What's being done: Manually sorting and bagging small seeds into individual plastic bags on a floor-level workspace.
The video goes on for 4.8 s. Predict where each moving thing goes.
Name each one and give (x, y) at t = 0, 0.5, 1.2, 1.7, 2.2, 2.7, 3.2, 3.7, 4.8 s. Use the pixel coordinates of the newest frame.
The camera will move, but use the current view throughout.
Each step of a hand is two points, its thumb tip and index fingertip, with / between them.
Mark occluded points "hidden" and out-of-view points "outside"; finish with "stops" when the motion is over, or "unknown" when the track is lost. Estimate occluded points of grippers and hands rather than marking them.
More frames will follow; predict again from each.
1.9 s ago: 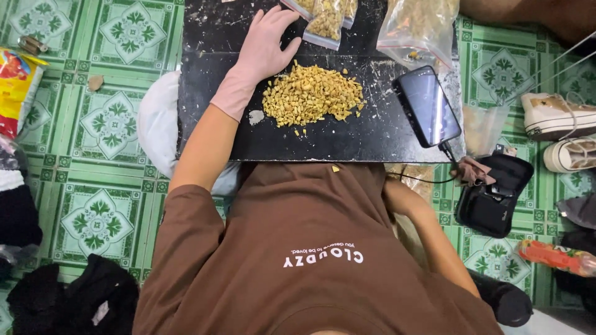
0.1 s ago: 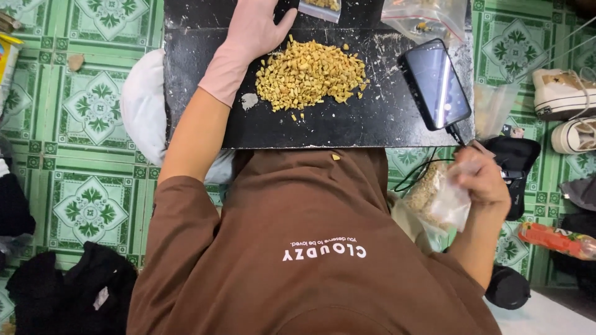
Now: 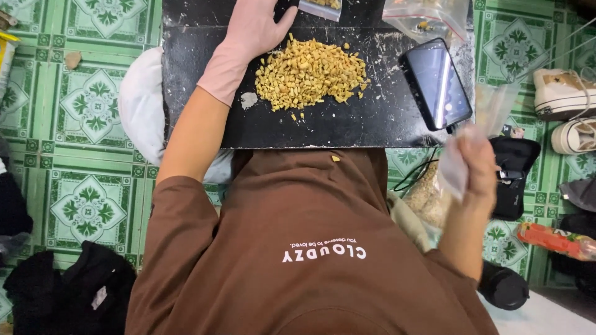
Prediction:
small clear zip bag: (453, 167) (331, 1) (331, 10) (326, 23) (330, 24) (333, 34) outside outside outside
left hand: (291, 9)/outside (292, 27)/(293, 1) (303, 18)/outside (297, 23)/(310, 4) (312, 20)/(316, 4) (321, 30)/(322, 12) (334, 125)/(330, 126) (325, 157)/(321, 152) (318, 158)/(317, 155)
right hand: (460, 149)/(459, 145) (362, 5)/outside (360, 6)/outside (360, 9)/outside (349, 5)/outside (323, 75)/(320, 5) outside outside (369, 4)/outside

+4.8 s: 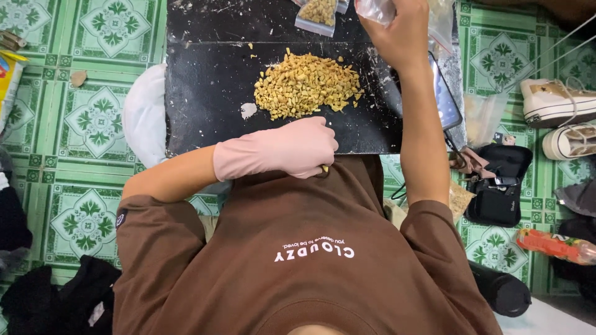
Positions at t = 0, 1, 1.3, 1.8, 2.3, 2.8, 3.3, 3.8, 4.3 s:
small clear zip bag: (374, 10) (373, 12) (374, 10) (344, 32) (357, 46) stops
black smartphone: (445, 95) (445, 95) (445, 95) (445, 95) (423, 89) (431, 92) (429, 96) (441, 100) (481, 116)
pile of yellow seeds: (306, 86) (294, 78) (289, 76) (282, 77) (280, 72) stops
left hand: (318, 166)/(316, 163) (347, 121)/(364, 104) (354, 104)/(367, 91) (329, 87)/(337, 76) (330, 84)/(334, 77) stops
right hand: (363, 16)/outside (364, 16)/(375, 2) (372, 9)/outside (340, 54)/(348, 0) (407, 101)/(445, 51) (410, 99)/(462, 65) (451, 105)/(480, 71) (427, 123)/(468, 87) (496, 124)/(480, 102)

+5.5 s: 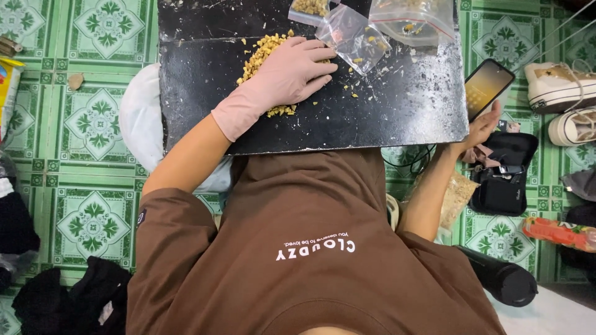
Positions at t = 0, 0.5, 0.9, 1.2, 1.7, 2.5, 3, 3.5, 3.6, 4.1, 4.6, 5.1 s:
black smartphone: (485, 87) (486, 86) (491, 92) (495, 91) (496, 88) (497, 92) (496, 92) (494, 90) (496, 90) (491, 93) (484, 98) (481, 95)
right hand: (498, 114)/(495, 97) (498, 116)/(494, 92) (503, 120)/(485, 89) (487, 107)/(482, 88) (471, 104)/(494, 92) (469, 105)/(498, 100) (464, 104)/(496, 96) (471, 106)/(489, 93) (480, 107)/(488, 91) (485, 106)/(475, 95) (485, 113)/(475, 96) (492, 116)/(483, 88)

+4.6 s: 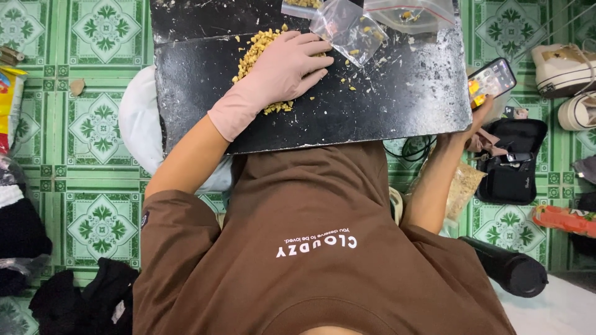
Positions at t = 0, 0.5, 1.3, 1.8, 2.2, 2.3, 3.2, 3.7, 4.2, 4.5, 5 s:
small clear zip bag: (349, 31) (349, 31) (349, 31) (349, 31) (349, 31) (349, 31) (350, 35) (324, 20) (339, 17) (336, 22) (344, 19)
black smartphone: (490, 83) (487, 80) (481, 87) (472, 85) hidden hidden hidden hidden hidden hidden hidden
left hand: (325, 70)/(327, 61) (325, 70)/(327, 61) (324, 70)/(326, 62) (324, 68)/(326, 60) (325, 68)/(328, 59) (324, 68)/(327, 59) (318, 36)/(314, 45) (306, 31)/(308, 33) (320, 43)/(329, 23) (314, 30)/(317, 22) (319, 37)/(322, 29)
right hand: (491, 98)/(480, 81) (498, 101)/(488, 73) (484, 95)/(477, 71) (458, 127)/(463, 109) (469, 87)/(477, 72) (465, 82)/(474, 70) (392, 23)/(401, 3) unknown

